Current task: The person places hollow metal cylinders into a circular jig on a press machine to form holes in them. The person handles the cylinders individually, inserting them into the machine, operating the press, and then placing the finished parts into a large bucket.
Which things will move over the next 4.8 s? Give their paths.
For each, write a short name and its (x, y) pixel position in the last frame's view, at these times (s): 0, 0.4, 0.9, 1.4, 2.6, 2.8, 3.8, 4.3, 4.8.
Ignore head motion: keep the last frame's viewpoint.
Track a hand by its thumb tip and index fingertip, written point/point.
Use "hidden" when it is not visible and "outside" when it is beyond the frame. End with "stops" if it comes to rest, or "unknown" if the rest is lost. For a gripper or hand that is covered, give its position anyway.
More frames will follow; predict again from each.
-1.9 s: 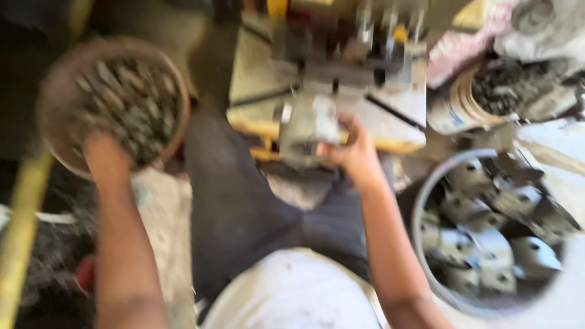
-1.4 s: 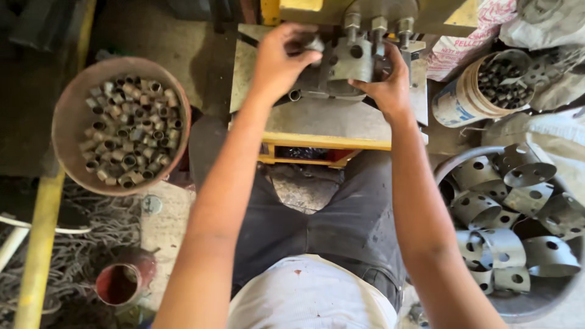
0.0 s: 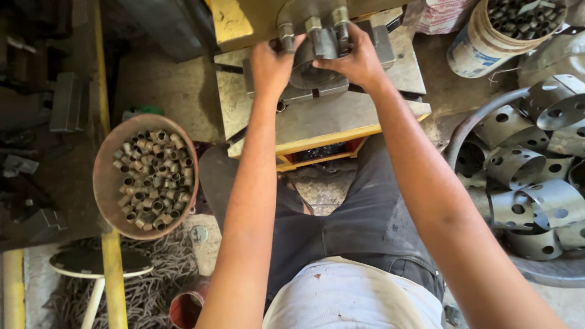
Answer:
perforated metal cylinder: (315, 60) (316, 58) (315, 54) (320, 54) (319, 55) (321, 55) (321, 56) (319, 47) (342, 152)
left hand: (303, 37)/(291, 37) (305, 41)/(293, 41) (302, 38)/(293, 38) (307, 40)/(294, 39) (306, 54)/(291, 41) (309, 67)/(284, 28) (309, 69)/(291, 39) (311, 77)/(282, 37) (328, 194)/(318, 167)
right hand: (316, 64)/(328, 29) (316, 63)/(327, 32) (320, 60)/(332, 22) (323, 52)/(334, 27) (325, 54)/(335, 30) (325, 54)/(334, 31) (326, 52)/(335, 39) (331, 56)/(339, 26) (356, 169)/(375, 134)

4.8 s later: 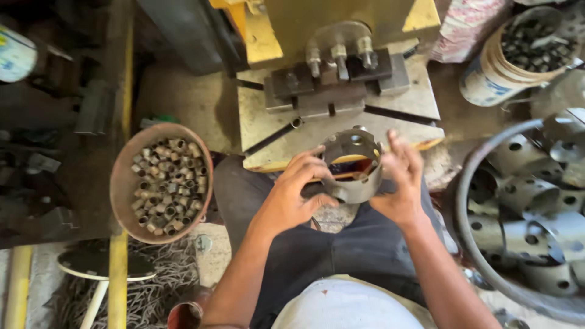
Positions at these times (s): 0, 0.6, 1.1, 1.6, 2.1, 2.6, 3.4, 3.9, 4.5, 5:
perforated metal cylinder: (351, 166) (380, 213) (366, 231) (370, 233) (372, 223) (366, 214) (369, 215) (369, 205) (366, 207) (402, 220)
left hand: (337, 206)/(328, 180) (353, 254)/(359, 246) (305, 263)/(289, 226) (315, 240)/(319, 209) (330, 226)/(328, 210) (337, 225)/(327, 212) (376, 248)/(359, 229) (354, 228)/(343, 210) (326, 201)/(332, 192) (371, 217)/(375, 200)
right hand: (365, 183)/(383, 150) (366, 263)/(409, 189) (363, 277)/(400, 205) (423, 218)/(367, 214) (368, 264)/(383, 221) (413, 239)/(391, 197) (399, 213)/(392, 190) (390, 201)/(395, 198) (414, 202)/(401, 208) (424, 229)/(424, 210)

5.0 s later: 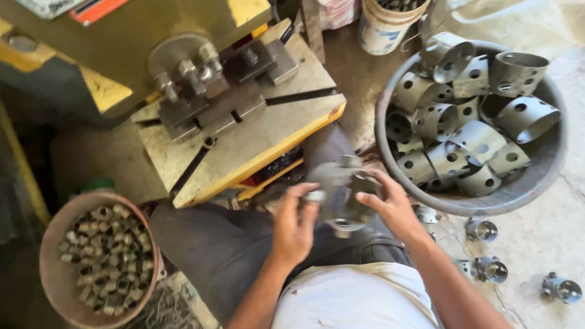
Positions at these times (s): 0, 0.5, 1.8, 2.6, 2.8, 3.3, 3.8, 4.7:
perforated metal cylinder: (342, 196) (520, 266) hidden hidden hidden hidden hidden hidden
perforated metal cylinder: (435, 122) (435, 122) (435, 122) (435, 122) (440, 110) (321, 127) (233, 145) (208, 90)
small metal sleeve: hidden hidden hidden (119, 243) (174, 192) (263, 169) (220, 147) hidden
left hand: (310, 204)/(308, 188) (356, 223)/(369, 206) (137, 260)/(109, 267) (127, 220)/(119, 221) (186, 181)/(168, 179) (275, 174)/(257, 162) (230, 143)/(215, 139) (204, 92)/(188, 86)
right hand: (365, 196)/(361, 178) (512, 266)/(506, 266) (350, 180)/(357, 178) (440, 115)/(465, 97) (427, 120)/(446, 115) (349, 133)/(347, 121) (260, 150)/(271, 137) (251, 87)/(235, 59)

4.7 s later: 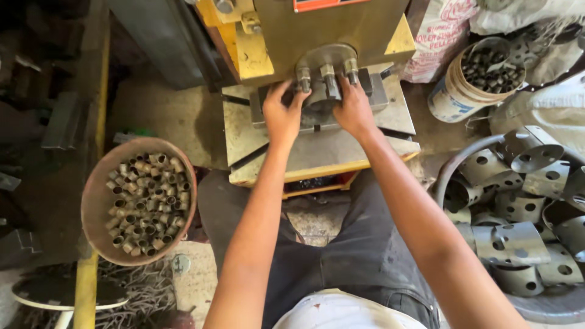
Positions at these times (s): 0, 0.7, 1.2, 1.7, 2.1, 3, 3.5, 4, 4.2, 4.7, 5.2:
perforated metal cylinder: (322, 93) (323, 91) (325, 91) (324, 93) (323, 93) (324, 95) (322, 94) (306, 137) (316, 130) (322, 98) (327, 91)
small metal sleeve: hidden hidden hidden hidden hidden hidden hidden hidden hidden (176, 179) (296, 86)
left hand: (309, 93)/(296, 81) (317, 74)/(300, 82) (318, 72)/(298, 82) (319, 73)/(301, 81) (319, 75)/(304, 77) (310, 103)/(287, 72) (304, 116)/(274, 83) (171, 195)/(153, 183) (161, 197)/(155, 193) (187, 170)/(177, 167) (313, 81)/(305, 77)
right hand: (342, 103)/(340, 74) (330, 96)/(337, 74) (333, 90)/(338, 71) (332, 90)/(335, 78) (332, 91)/(333, 77) (333, 91)/(335, 81) (328, 119)/(343, 78) (317, 152)/(322, 122) (325, 146)/(337, 115) (334, 112)/(344, 85) (336, 101)/(342, 74)

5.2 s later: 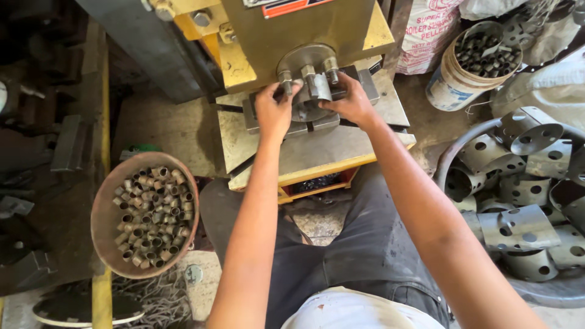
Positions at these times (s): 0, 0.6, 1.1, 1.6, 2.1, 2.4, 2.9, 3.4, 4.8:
left hand: (296, 89)/(289, 85) (297, 87)/(289, 90) (299, 88)/(288, 89) (301, 88)/(291, 87) (304, 85)/(295, 84) (304, 85)/(289, 79) (302, 88)/(291, 85) (300, 113)/(276, 87) (297, 122)/(272, 84)
right hand: (321, 106)/(326, 79) (321, 108)/(327, 75) (318, 100)/(327, 73) (319, 98)/(329, 75) (320, 99)/(329, 77) (320, 96)/(330, 75) (319, 99)/(328, 76) (321, 100)/(330, 82) (318, 122)/(333, 82)

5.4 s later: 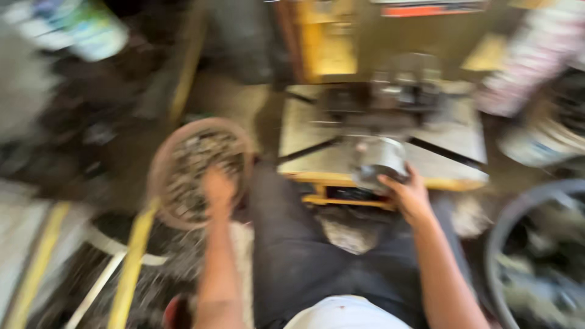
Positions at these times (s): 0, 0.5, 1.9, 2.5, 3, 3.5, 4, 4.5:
perforated metal cylinder: (380, 163) (584, 134) (387, 114) (389, 107) stops
right hand: (385, 177)/(405, 161) (579, 167)/outside (391, 120)/(404, 100) (395, 115)/(409, 104) (392, 113)/(410, 100) (394, 113)/(411, 97) stops

